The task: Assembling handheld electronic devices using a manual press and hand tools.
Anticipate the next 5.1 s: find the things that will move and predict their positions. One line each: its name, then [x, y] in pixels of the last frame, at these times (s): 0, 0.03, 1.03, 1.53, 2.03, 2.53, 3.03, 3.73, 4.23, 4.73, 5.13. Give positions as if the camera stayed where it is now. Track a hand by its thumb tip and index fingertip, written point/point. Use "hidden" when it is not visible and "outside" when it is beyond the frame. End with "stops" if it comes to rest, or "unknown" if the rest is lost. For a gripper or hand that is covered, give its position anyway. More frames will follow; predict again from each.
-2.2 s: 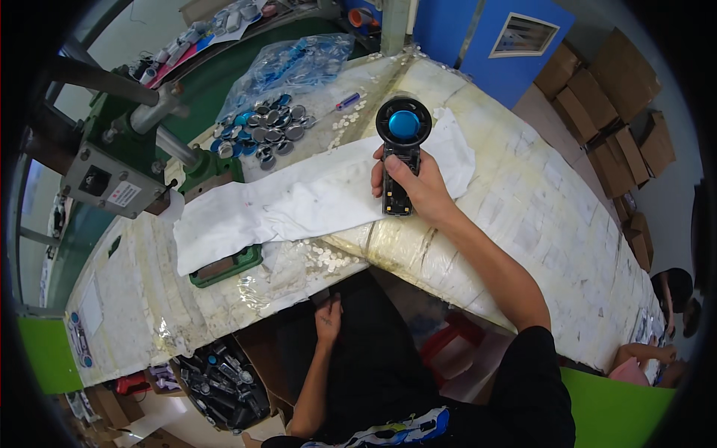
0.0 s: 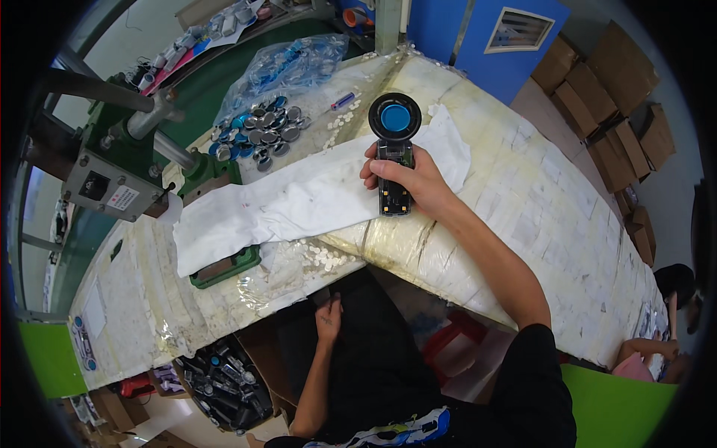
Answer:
black handheld fan with blue cap: [394, 151] [394, 151] [394, 155] [379, 155] [374, 155] [413, 146] [415, 138] [405, 150] [397, 158] [390, 158] [388, 158]
left hand: [336, 295]/[339, 310] [336, 295]/[339, 310] [338, 296]/[340, 309] [322, 294]/[326, 311] [322, 298]/[327, 312] [347, 287]/[350, 296] [348, 282]/[353, 291] [348, 293]/[352, 294] [344, 292]/[347, 305] stops
right hand: [375, 165]/[370, 157] [374, 165]/[369, 158] [376, 169]/[370, 160] [361, 175]/[360, 163] [357, 175]/[354, 163] [398, 153]/[391, 144] [401, 139]/[393, 133] [388, 160]/[382, 150] [376, 172]/[372, 162] [372, 172]/[368, 162] [371, 171]/[366, 157]

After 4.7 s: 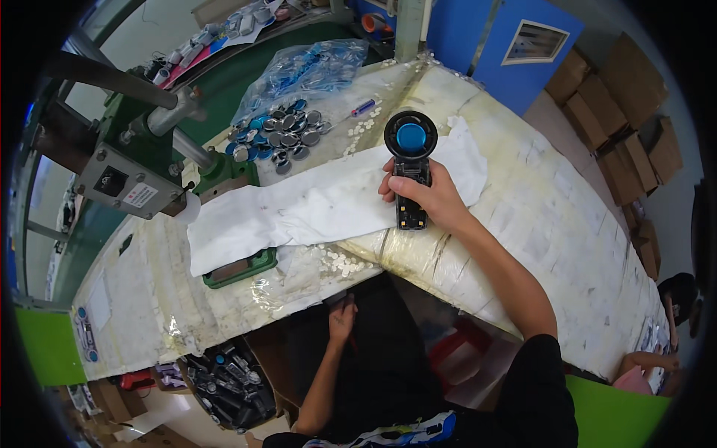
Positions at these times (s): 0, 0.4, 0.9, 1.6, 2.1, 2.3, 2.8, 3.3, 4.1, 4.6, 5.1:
black handheld fan with blue cap: [411, 168] [409, 168] [408, 166] [420, 146] [421, 146] [420, 144] [409, 169] [407, 202] [425, 200] [414, 222] [401, 217]
left hand: [350, 296]/[354, 312] [350, 297]/[354, 311] [350, 296]/[352, 312] [349, 296]/[353, 311] [348, 296]/[352, 311] [348, 296]/[352, 310] [356, 302]/[358, 314] [370, 247]/[414, 229] [373, 222]/[417, 218] [351, 220]/[390, 211] [348, 212]/[397, 202]
right hand: [393, 181]/[388, 171] [393, 180]/[386, 166] [391, 179]/[384, 165] [433, 129]/[392, 140] [433, 130]/[396, 138] [437, 129]/[395, 135] [425, 148]/[379, 160] [434, 177]/[381, 165] [441, 151]/[414, 174] [428, 164]/[408, 196] [426, 177]/[393, 161]

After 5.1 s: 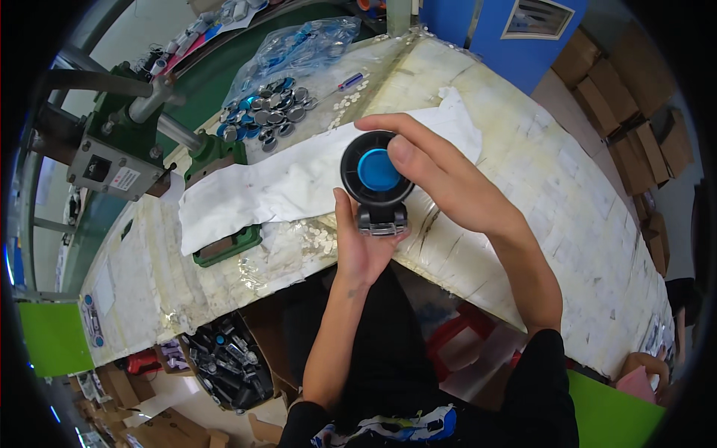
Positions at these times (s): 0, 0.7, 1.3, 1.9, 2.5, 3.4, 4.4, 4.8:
black handheld fan with blue cap: [380, 190] [378, 178] [397, 175] [407, 160] [449, 99] [436, 102] stops
left hand: [329, 187]/[380, 176] [349, 189]/[392, 186] [377, 222]/[394, 185] [379, 184]/[406, 194] [394, 179]/[398, 168] [434, 194]/[383, 158] [435, 202]/[406, 166] [434, 206]/[406, 168]
right hand: [391, 143]/[366, 130] [384, 214]/[367, 121] [388, 189]/[378, 123] [394, 174]/[387, 88] [442, 90]/[467, 32] [429, 95]/[442, 43] [425, 107]/[444, 46] [425, 114]/[447, 46]

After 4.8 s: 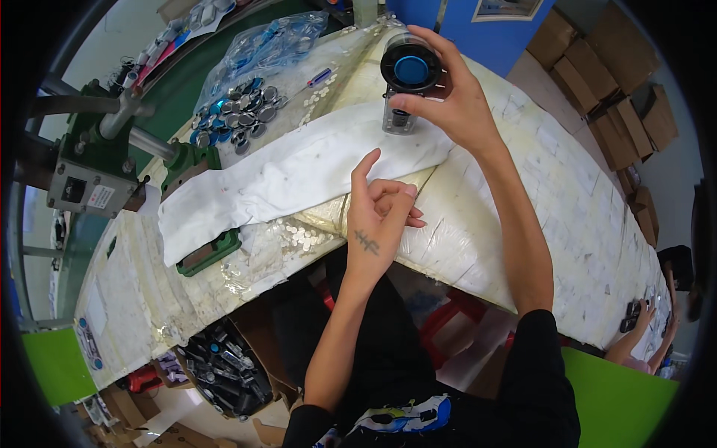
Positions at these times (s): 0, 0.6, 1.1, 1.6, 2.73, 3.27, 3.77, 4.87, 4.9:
black handheld fan with blue cap: [407, 87] [411, 84] [413, 80] [405, 79] [388, 10] [366, 8] [378, 5] outside outside
left hand: [411, 193]/[380, 156] [410, 192]/[381, 156] [412, 192]/[383, 157] [412, 190]/[388, 160] [427, 199]/[419, 177] [428, 206]/[422, 188] [428, 211]/[423, 194] [438, 201]/[436, 194] [440, 201]/[437, 194]
right hand: [394, 99]/[412, 30] [400, 94]/[423, 30] [400, 109]/[396, 74] [400, 112]/[393, 83] [374, 38]/[382, 11] [360, 28]/[365, 10] [364, 19]/[369, 7] [378, 16]/[378, 8] [379, 16]/[378, 8]

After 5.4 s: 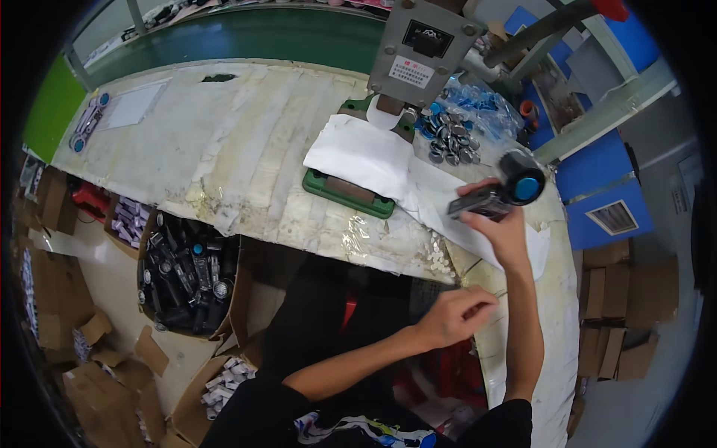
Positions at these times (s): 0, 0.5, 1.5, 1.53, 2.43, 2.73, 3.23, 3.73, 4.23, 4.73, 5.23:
black handheld fan with blue cap: [501, 192] [398, 165] [373, 163] stops
left hand: [485, 305]/[488, 299] [340, 210]/[326, 184] [354, 206]/[339, 178] [354, 206]/[339, 178] [357, 206]/[346, 176] [355, 210]/[341, 175] [335, 229]/[330, 209] [358, 295]/[360, 292] [355, 290]/[358, 290] [353, 273]/[358, 272] [355, 273]/[361, 273]
right hand: [460, 216]/[467, 187] [368, 196]/[379, 165] [356, 194]/[370, 159] [356, 194]/[370, 159] [364, 198]/[383, 161] [391, 271]/[404, 258] [329, 307]/[335, 310] [346, 285]/[344, 286] [345, 282]/[337, 288] [351, 273]/[345, 270] [354, 272]/[347, 269]

